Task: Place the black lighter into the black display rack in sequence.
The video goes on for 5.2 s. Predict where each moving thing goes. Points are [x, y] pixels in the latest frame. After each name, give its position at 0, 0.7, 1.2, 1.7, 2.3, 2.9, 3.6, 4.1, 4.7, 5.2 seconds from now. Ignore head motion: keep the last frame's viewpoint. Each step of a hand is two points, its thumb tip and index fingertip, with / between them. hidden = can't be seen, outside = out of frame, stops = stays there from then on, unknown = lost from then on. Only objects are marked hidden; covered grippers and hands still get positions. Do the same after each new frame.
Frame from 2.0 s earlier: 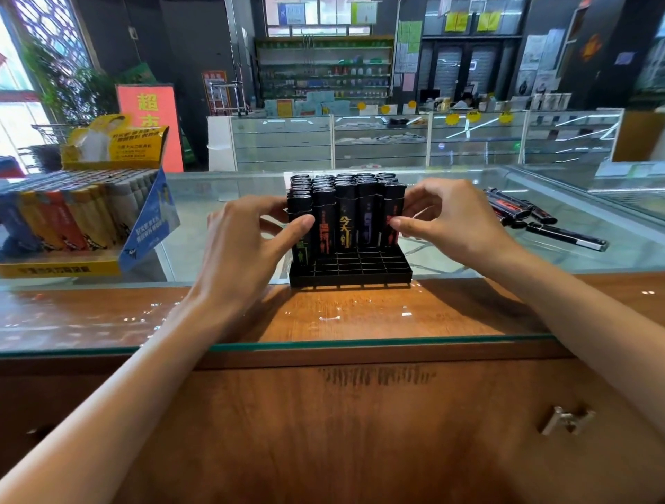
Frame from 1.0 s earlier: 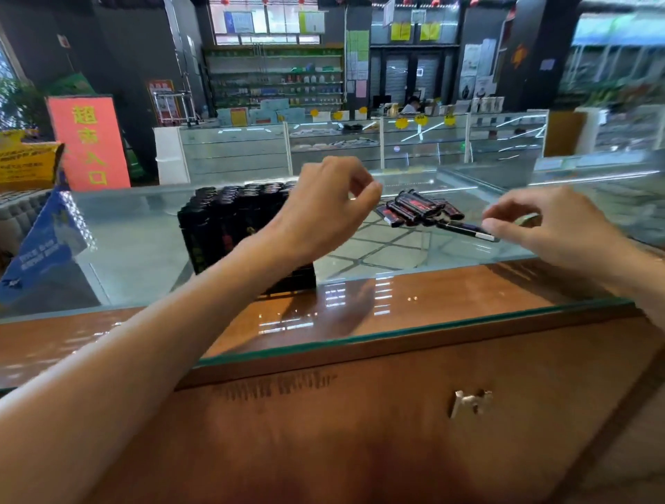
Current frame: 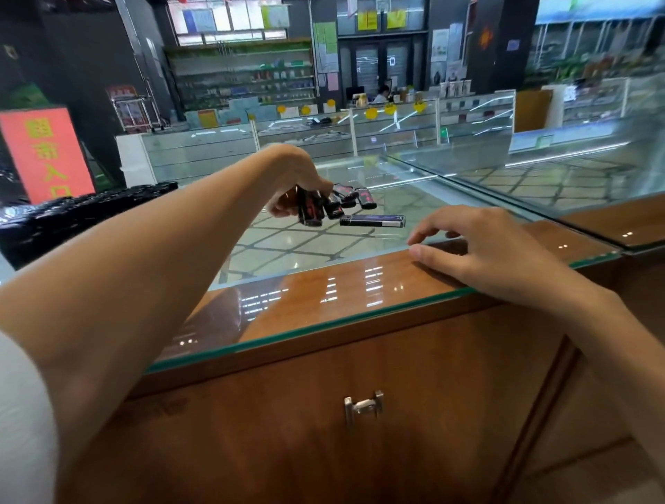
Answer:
black lighter with purple lettering: hidden [299, 168] [223, 168] [269, 208] [176, 220] [139, 239] [113, 245] [108, 247] [104, 247] [113, 246]
black lighter with red lettering: hidden hidden hidden [250, 206] [144, 223] outside outside stops
black lighter with orange lettering: hidden hidden hidden [231, 221] [126, 285] outside outside stops
black lighter with red lettering: [311, 209] [278, 243] stops
left hand: [324, 200]/[307, 211] [310, 165]/[304, 180] [232, 177]/[239, 202] [275, 224]/[272, 238] [174, 244]/[200, 257] outside outside outside stops
right hand: [405, 251]/[402, 244] [404, 248]/[401, 244] [260, 160]/[263, 168] [354, 208]/[349, 223] [251, 225]/[255, 221] [121, 221]/[119, 213] [88, 210]/[89, 219] [110, 228]/[94, 217] [68, 221]/[107, 215] [89, 218]/[104, 206]

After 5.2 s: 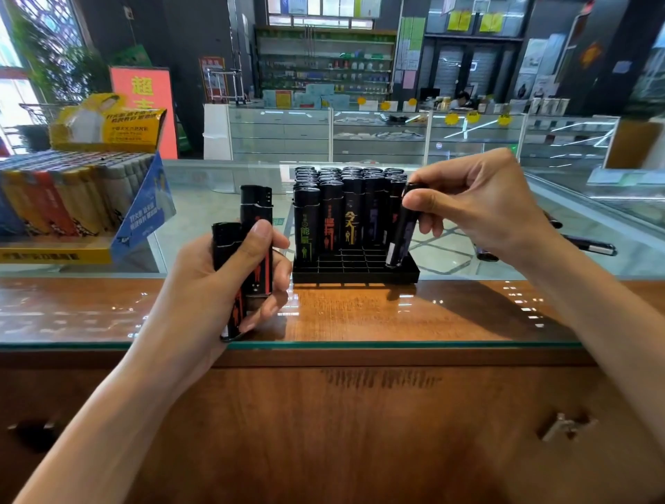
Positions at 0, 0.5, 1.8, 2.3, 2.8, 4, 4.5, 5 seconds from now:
black lighter with purple lettering: [403, 225] [381, 210] hidden hidden hidden [375, 221] stops
black lighter with red lettering: [257, 239] [257, 241] [285, 242] [339, 218] [358, 211] [400, 218] [401, 224] [401, 224]
black lighter with orange lettering: [229, 277] [228, 277] [245, 280] [246, 275] [238, 276] [263, 277] [281, 271] [327, 200]
left hand: [267, 224]/[290, 248] [266, 225]/[290, 248] [287, 242]/[318, 252] [274, 223]/[319, 242] [270, 221]/[303, 240] [284, 244]/[318, 242] [281, 251]/[320, 248] [288, 249]/[326, 258]
right hand: [400, 197]/[397, 187] [395, 183]/[391, 154] [316, 202]/[284, 175] [357, 176]/[349, 183] [392, 189]/[384, 175] [405, 199]/[409, 181] [371, 190]/[367, 190] [351, 164]/[341, 168]

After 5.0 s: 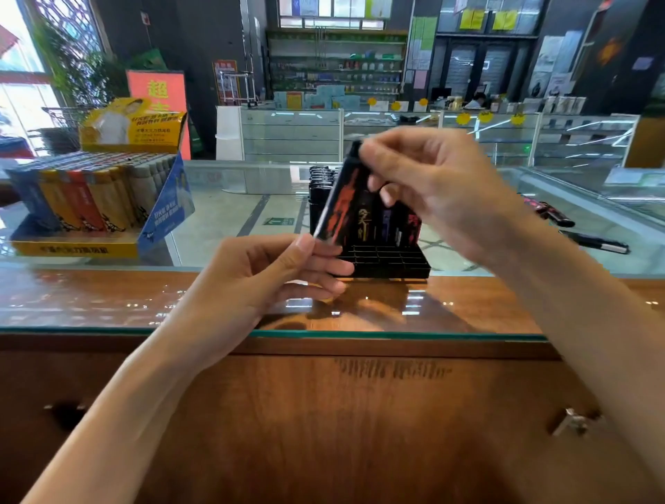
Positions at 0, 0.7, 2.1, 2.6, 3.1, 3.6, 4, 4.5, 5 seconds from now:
black lighter with orange lettering: [342, 197] [345, 221] stops
black lighter with red lettering: hidden hidden hidden hidden hidden hidden [514, 195] [387, 256] [310, 272]
black lighter with purple lettering: hidden hidden hidden hidden hidden hidden [574, 208] [462, 258] [422, 230]
black lighter with orange lettering: hidden hidden hidden hidden hidden hidden [571, 187] [438, 233] [345, 234]
left hand: [306, 243]/[341, 253] [300, 323]/[309, 294] [534, 224]/[507, 227] [548, 183]/[495, 197] [544, 214]/[490, 207] [504, 219]/[496, 220] [583, 215]/[573, 219] [469, 267]/[480, 259] [362, 255]/[380, 263]
right hand: [366, 163]/[356, 167] [345, 197]/[351, 183] [619, 283]/[608, 266] outside/[659, 272] outside/[655, 275] outside/[653, 273] outside/[652, 275] [478, 230]/[461, 246] [430, 195]/[419, 208]

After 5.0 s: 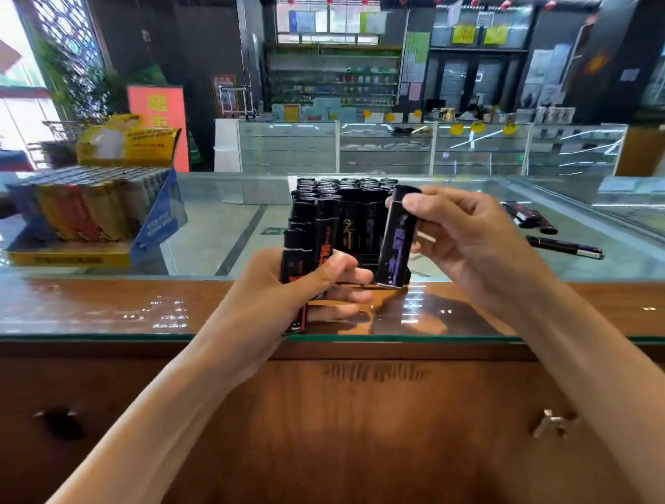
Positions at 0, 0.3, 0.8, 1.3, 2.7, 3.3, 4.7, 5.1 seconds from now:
black lighter with red lettering: [295, 279] [234, 259] [234, 263] [237, 264] [236, 259] [241, 263] [257, 256] [258, 256]
black lighter with purple lettering: [398, 237] [417, 230] [381, 220] [371, 224] hidden hidden hidden hidden
black lighter with orange lettering: [325, 241] [260, 233] [268, 238] [273, 239] [349, 237] [379, 229] [328, 235] [329, 235]
black lighter with yellow lettering: hidden [239, 211] [243, 220] [248, 221] [250, 219] [245, 222] [239, 235] [239, 236]
left hand: [341, 261]/[359, 268] [279, 231]/[291, 258] [277, 246]/[294, 251] [278, 246]/[296, 249] [281, 236]/[298, 243] [266, 244]/[266, 241] [266, 245]/[285, 240] [264, 248]/[286, 240]
right hand: [404, 204]/[395, 217] [409, 195]/[403, 208] [380, 199]/[383, 183] [369, 203]/[373, 174] [369, 207]/[365, 203] [397, 201]/[389, 193] [328, 215]/[333, 195] [329, 215]/[338, 195]

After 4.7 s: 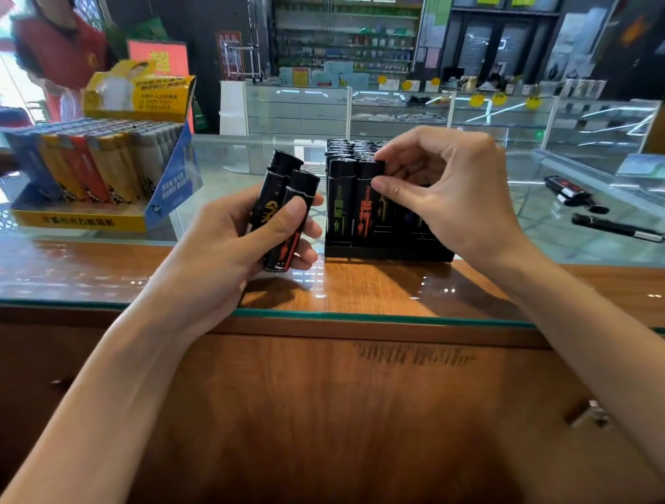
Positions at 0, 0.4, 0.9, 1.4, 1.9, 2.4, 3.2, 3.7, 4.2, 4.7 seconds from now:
black lighter with red lettering: [291, 222] [291, 223] [303, 228] [329, 228] [445, 182] [445, 193] [437, 200] [438, 198] [444, 206] [444, 206]
black lighter with yellow lettering: [272, 197] [272, 199] [280, 205] [283, 208] [284, 217] [297, 220] [301, 219] [298, 219] [368, 226] [394, 226]
left hand: [304, 210]/[322, 206] [303, 214]/[322, 206] [310, 211]/[324, 221] [312, 210]/[337, 223] [301, 200]/[332, 210] [311, 207]/[342, 204] [318, 205]/[349, 198] [316, 207]/[345, 203] [384, 221]/[402, 217] [401, 220]/[425, 223]
right hand: [368, 180]/[375, 157] [369, 180]/[379, 157] [368, 162]/[361, 156] [343, 184]/[338, 196] [463, 147]/[463, 137] [455, 164]/[453, 144] [439, 177]/[446, 153] [443, 176]/[448, 150] [457, 152]/[446, 150] [431, 202]/[413, 190]

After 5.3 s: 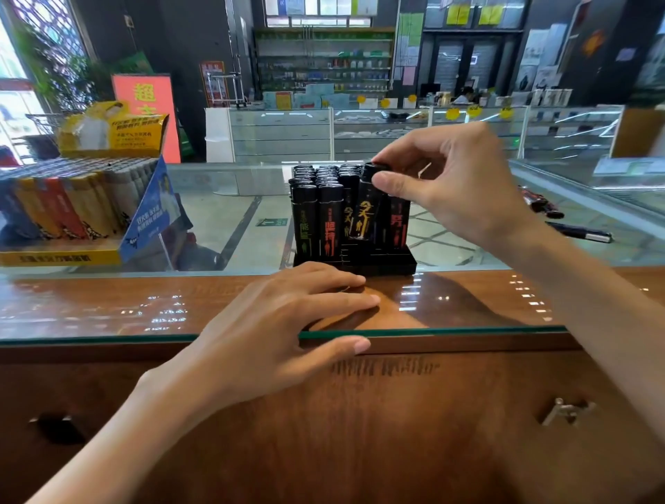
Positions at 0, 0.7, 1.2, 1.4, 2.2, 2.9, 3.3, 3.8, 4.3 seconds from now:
black lighter with yellow lettering: [367, 205] [353, 217] [351, 216] [353, 219] [353, 219] hidden hidden hidden hidden
bunch of black lighters: [540, 203] [540, 203] [540, 203] [540, 203] [540, 203] [540, 203] [543, 207] [525, 209] [583, 213]
left hand: [369, 337]/[380, 293] [368, 335]/[379, 294] [368, 336]/[379, 293] [369, 337]/[382, 295] [574, 212]/[536, 225] [566, 167]/[505, 178] [548, 215]/[522, 204] [513, 215]/[509, 209] [580, 226]/[557, 219]
right hand: [370, 175]/[370, 160] [353, 191]/[355, 166] [360, 190]/[358, 161] [373, 189]/[367, 167] outside/[663, 258] outside/[659, 256] outside/[652, 256] stops

